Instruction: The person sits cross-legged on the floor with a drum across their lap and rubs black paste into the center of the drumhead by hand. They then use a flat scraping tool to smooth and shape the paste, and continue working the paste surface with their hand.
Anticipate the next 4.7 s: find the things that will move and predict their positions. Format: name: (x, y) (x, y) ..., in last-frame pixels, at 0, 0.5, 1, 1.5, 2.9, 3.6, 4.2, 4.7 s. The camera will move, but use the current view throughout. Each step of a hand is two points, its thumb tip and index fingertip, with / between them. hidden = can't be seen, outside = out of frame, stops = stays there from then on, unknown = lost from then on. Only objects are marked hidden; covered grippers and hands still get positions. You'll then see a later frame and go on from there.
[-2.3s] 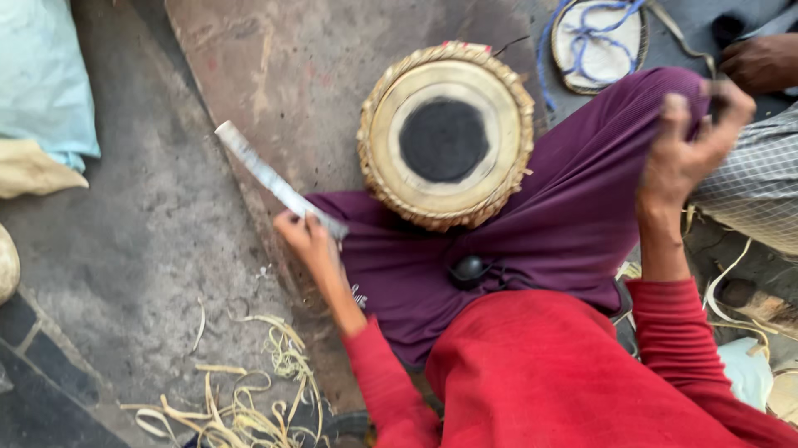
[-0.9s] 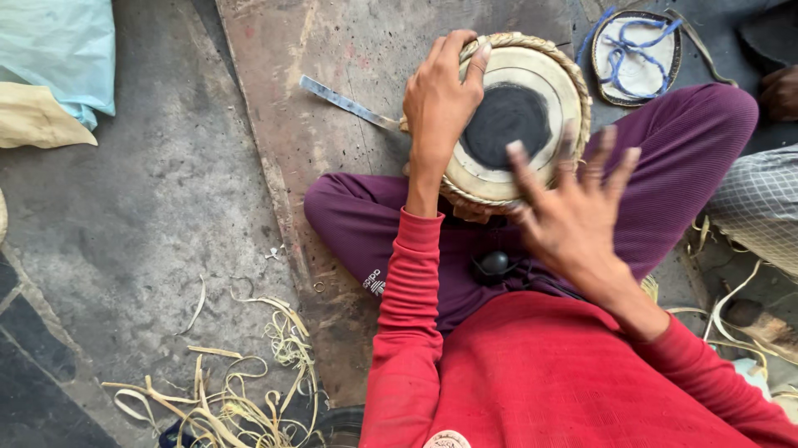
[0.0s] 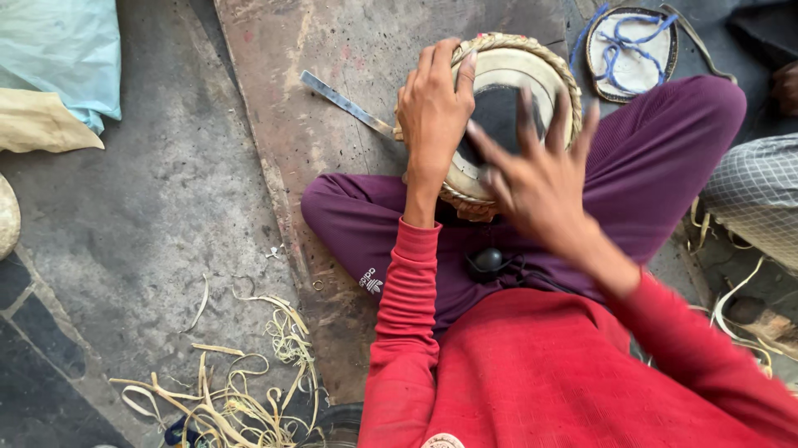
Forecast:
tabla drum with black center: (493, 122) (495, 123) (491, 122) (490, 123) (500, 113) (484, 118) (488, 154) (470, 145)
flat metal scraper blade: (350, 106) (350, 106) (350, 106) (350, 106) (350, 106) (350, 106) outside hidden
left hand: (469, 59)/(453, 45) (465, 59)/(451, 43) (453, 63)/(437, 49) (448, 69)/(430, 55) (451, 55)/(436, 52) (369, 69)/(358, 44) outside (542, 33)/outside
right hand: (500, 167)/(487, 128) (499, 160)/(485, 121) (503, 152)/(494, 109) (510, 161)/(513, 113) (516, 210)/(584, 121) (522, 165)/(575, 90) (530, 179)/(571, 121) (520, 165)/(563, 102)

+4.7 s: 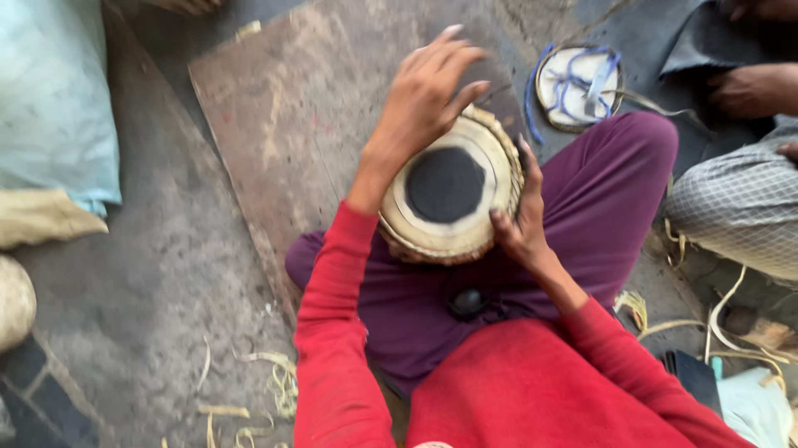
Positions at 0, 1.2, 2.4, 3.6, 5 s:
tabla drum with black center: (445, 184) (390, 126) (406, 130) (433, 165) (472, 173)
left hand: (486, 84)/(480, 49) (449, 76)/(446, 30) (433, 120)/(432, 74) (287, 160)/(287, 94) (417, 213)/(383, 179)
right hand: (487, 203)/(520, 140) (473, 102)/(485, 73) (486, 121)/(508, 80) (521, 158)/(539, 128) (491, 220)/(475, 178)

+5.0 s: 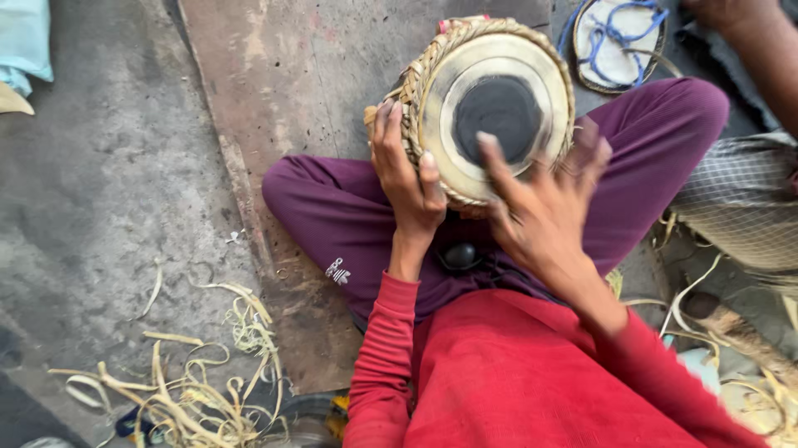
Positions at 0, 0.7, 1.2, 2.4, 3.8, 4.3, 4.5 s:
tabla drum with black center: (491, 117) (492, 114) (497, 107) (490, 112) (441, 115) (444, 119) (444, 124)
left hand: (423, 153)/(389, 107) (425, 150)/(391, 105) (433, 151)/(404, 113) (428, 163)/(396, 128) (562, 190)/(586, 134) (538, 170)/(568, 124) (518, 135)/(517, 59)
right hand: (495, 175)/(489, 125) (474, 163)/(496, 96) (442, 107)/(424, 72) (447, 55)/(450, 20) (544, 40)/(523, 27) (553, 32)/(535, 51) (594, 17)/(561, 47)

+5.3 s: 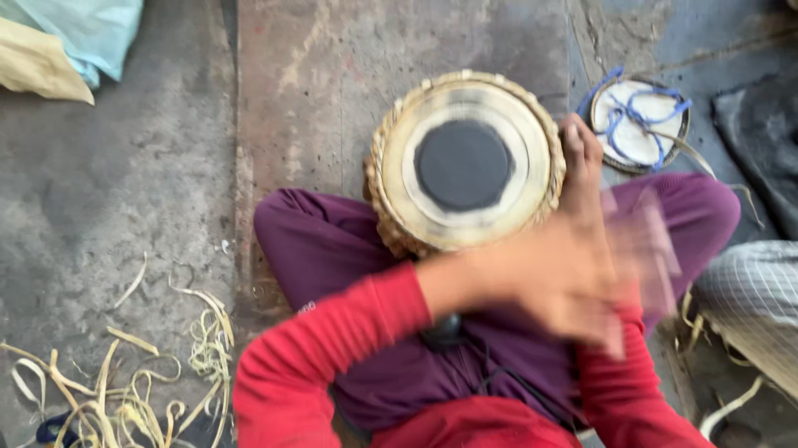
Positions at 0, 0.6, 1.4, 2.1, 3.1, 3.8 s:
tabla drum with black center: (464, 165) (472, 163) (463, 162) (468, 166) (465, 174) (480, 167)
round black polishing stone: (440, 327) (440, 327) (479, 324) (519, 320) (641, 350) (531, 223)
left hand: (602, 331)/(653, 270) (569, 239)/(563, 141) (462, 341)/(445, 307) (532, 320)/(504, 285) (532, 184)/(523, 101) (464, 120)/(444, 59)
right hand: (572, 115)/(555, 145) (578, 135)/(565, 148) (559, 167)/(546, 147) (530, 347)/(515, 270) (642, 325)/(669, 327) (581, 218)/(556, 157)

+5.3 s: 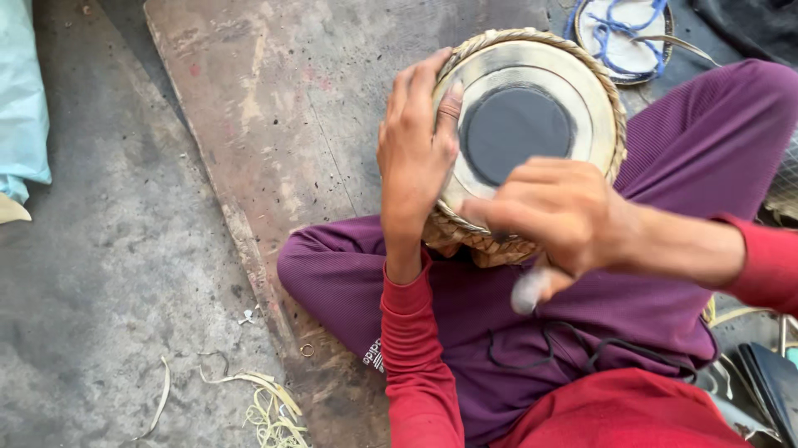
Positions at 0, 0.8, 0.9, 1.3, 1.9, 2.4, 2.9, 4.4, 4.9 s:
left hand: (454, 88)/(442, 52) (443, 83)/(443, 49) (440, 84)/(442, 46) (431, 90)/(440, 52) (425, 91)/(434, 59) (424, 90)/(437, 61) (418, 86)/(440, 59) (413, 85)/(433, 68) (411, 87)/(426, 71)

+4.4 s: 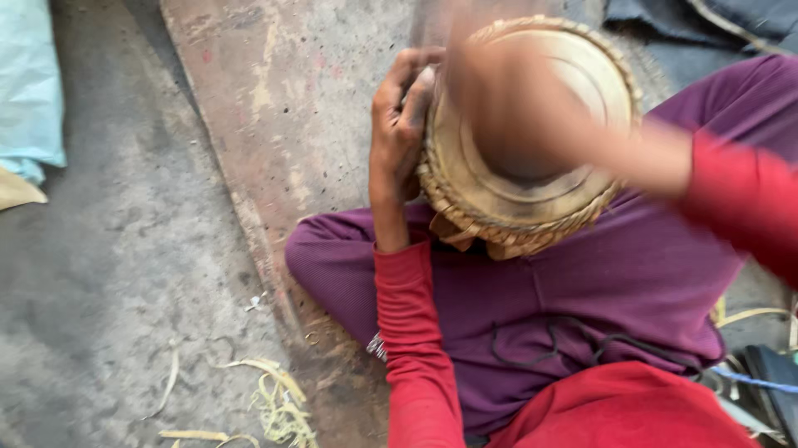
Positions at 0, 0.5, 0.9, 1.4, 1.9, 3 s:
tabla drum with black center: (530, 129) (530, 132) (530, 137) (526, 134) (520, 140) (513, 134)
left hand: (424, 74)/(445, 57) (422, 76)/(438, 60) (420, 79)/(437, 60) (414, 88)/(429, 68) (409, 91)/(423, 75) (401, 110)/(399, 86)
right hand: (462, 106)/(479, 104) (464, 125)/(481, 122) (483, 76)/(503, 78) (494, 151)/(514, 146) (518, 114)/(537, 114) outside/(558, 29)

